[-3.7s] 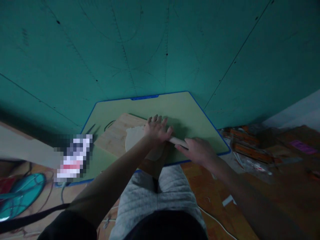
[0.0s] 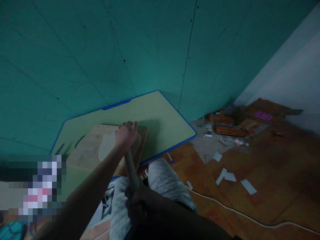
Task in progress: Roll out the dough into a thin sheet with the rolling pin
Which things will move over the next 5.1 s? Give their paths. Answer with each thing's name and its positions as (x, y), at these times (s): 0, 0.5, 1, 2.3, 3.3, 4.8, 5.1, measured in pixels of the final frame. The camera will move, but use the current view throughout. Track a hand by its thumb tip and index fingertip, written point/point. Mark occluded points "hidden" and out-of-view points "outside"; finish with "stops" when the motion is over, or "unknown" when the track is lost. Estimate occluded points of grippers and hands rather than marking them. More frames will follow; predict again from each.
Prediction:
wooden rolling pin: (130, 167) (131, 171) (142, 168) (135, 172) (140, 163) (163, 142) (154, 147)
flat sheet of dough: (116, 146) (116, 146) (116, 146) (116, 146) (116, 146) (123, 148) (120, 147)
left hand: (136, 124)/(135, 126) (135, 129)/(135, 131) (144, 124)/(141, 124) (132, 132)/(131, 127) (139, 129)/(139, 130) (129, 140)/(129, 131) (133, 144)/(128, 134)
right hand: (127, 207)/(128, 196) (117, 207)/(131, 206) (138, 197)/(130, 198) (137, 201)/(136, 190) (145, 184)/(138, 161) (172, 160)/(172, 161) (166, 164)/(166, 162)

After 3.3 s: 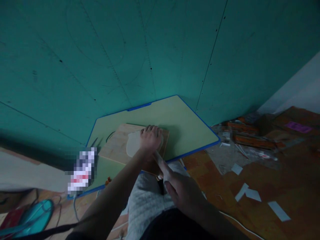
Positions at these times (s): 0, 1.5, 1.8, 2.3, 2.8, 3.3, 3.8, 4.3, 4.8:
wooden rolling pin: (161, 162) (183, 144) (174, 148) (183, 146) (182, 144) (179, 134) (186, 125) (182, 125) (155, 124)
flat sheet of dough: (140, 143) (147, 145) (145, 145) (145, 142) (143, 143) (149, 146) (144, 144) (139, 148) (133, 153)
left hand: (160, 130)/(159, 130) (150, 139)/(150, 131) (153, 143)/(149, 134) (159, 150)/(156, 139) (164, 165)/(162, 148) (150, 141)/(148, 137) (167, 138)/(163, 137) (165, 149)/(163, 149) (123, 174)/(132, 162)
right hand: (167, 182)/(160, 159) (192, 163)/(192, 163) (187, 166)/(186, 164) (191, 163)/(194, 164) (191, 159)/(194, 161) (194, 144)/(196, 146) (201, 135)/(204, 137) (198, 134)/(201, 136) (170, 133)/(171, 132)

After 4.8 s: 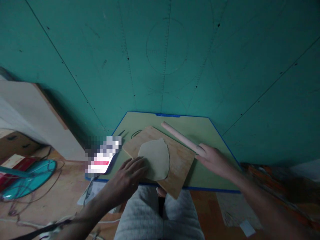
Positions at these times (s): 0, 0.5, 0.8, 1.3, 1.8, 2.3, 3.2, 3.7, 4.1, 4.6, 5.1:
wooden rolling pin: (183, 139) (152, 132) (152, 133) (177, 133) (200, 141) (184, 154) (182, 149) (171, 145) stops
flat sheet of dough: (154, 159) (153, 159) (153, 159) (153, 155) (161, 153) (163, 156) stops
left hand: (137, 176)/(150, 169) (136, 170)/(143, 165) (138, 168)/(145, 162) (156, 158)/(155, 145) (172, 169)/(173, 159) (151, 141)/(157, 131) (175, 146)/(176, 143) (166, 150)/(167, 142) (168, 152)/(169, 143) (171, 156)/(169, 147) (171, 157)/(169, 145)
right hand: (197, 156)/(199, 156) (164, 143)/(161, 142) (167, 143)/(163, 142) (188, 149)/(186, 148) (207, 159)/(211, 162) (194, 162)/(196, 165) (192, 145)/(196, 152) (177, 134)/(180, 140) (178, 136)/(180, 141) (175, 134)/(176, 140) (174, 134)/(175, 139)

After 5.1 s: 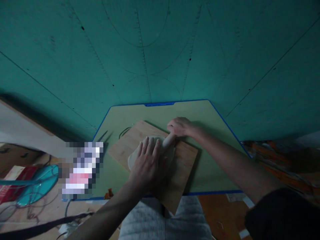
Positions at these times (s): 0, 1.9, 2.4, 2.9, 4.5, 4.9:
wooden rolling pin: (165, 145) (168, 144) (170, 145) (169, 141) (159, 139) (161, 147)
left hand: (164, 157)/(160, 143) (166, 158)/(166, 143) (167, 158)/(166, 142) (172, 161)/(171, 142) (156, 148)/(152, 139) (150, 145)/(150, 138)
right hand: (166, 128)/(169, 132) (164, 117)/(167, 122) unknown

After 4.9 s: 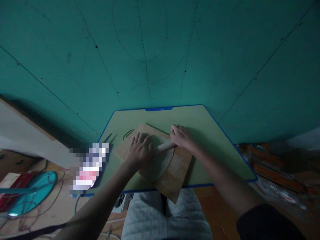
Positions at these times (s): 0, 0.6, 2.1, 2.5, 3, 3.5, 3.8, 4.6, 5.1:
wooden rolling pin: (162, 147) (164, 150) (173, 157) (167, 156) (171, 156) (163, 149) (161, 148) (161, 150) (162, 151)
left hand: (152, 145)/(152, 139) (152, 148)/(151, 138) (173, 131)/(171, 127) (159, 141)/(160, 132) (163, 143)/(162, 133) (164, 166)/(158, 151) (161, 155)/(148, 140) (161, 160)/(151, 143) (161, 163)/(155, 146)
right hand: (172, 133)/(172, 132) (176, 140)/(177, 139) (171, 173)/(177, 166) (172, 164)/(174, 149) (175, 155)/(177, 142) (158, 135)/(156, 128) (165, 138)/(164, 129) (162, 135)/(161, 128) (163, 133)/(162, 127)

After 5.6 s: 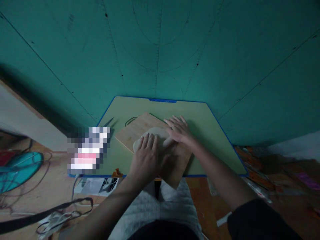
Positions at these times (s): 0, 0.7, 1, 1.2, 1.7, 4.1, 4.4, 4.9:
wooden rolling pin: (166, 144) (167, 145) (166, 145) (167, 146) (171, 148) (178, 161) stops
left hand: (168, 155)/(159, 138) (168, 160)/(161, 141) (165, 158)/(161, 141) (167, 161)/(163, 142) (172, 166)/(168, 145) unknown
right hand: (166, 127)/(164, 120) (166, 130)/(166, 121) (166, 131)/(165, 122) (169, 133)/(167, 122) (172, 134)/(170, 124) (179, 136)/(172, 128) stops

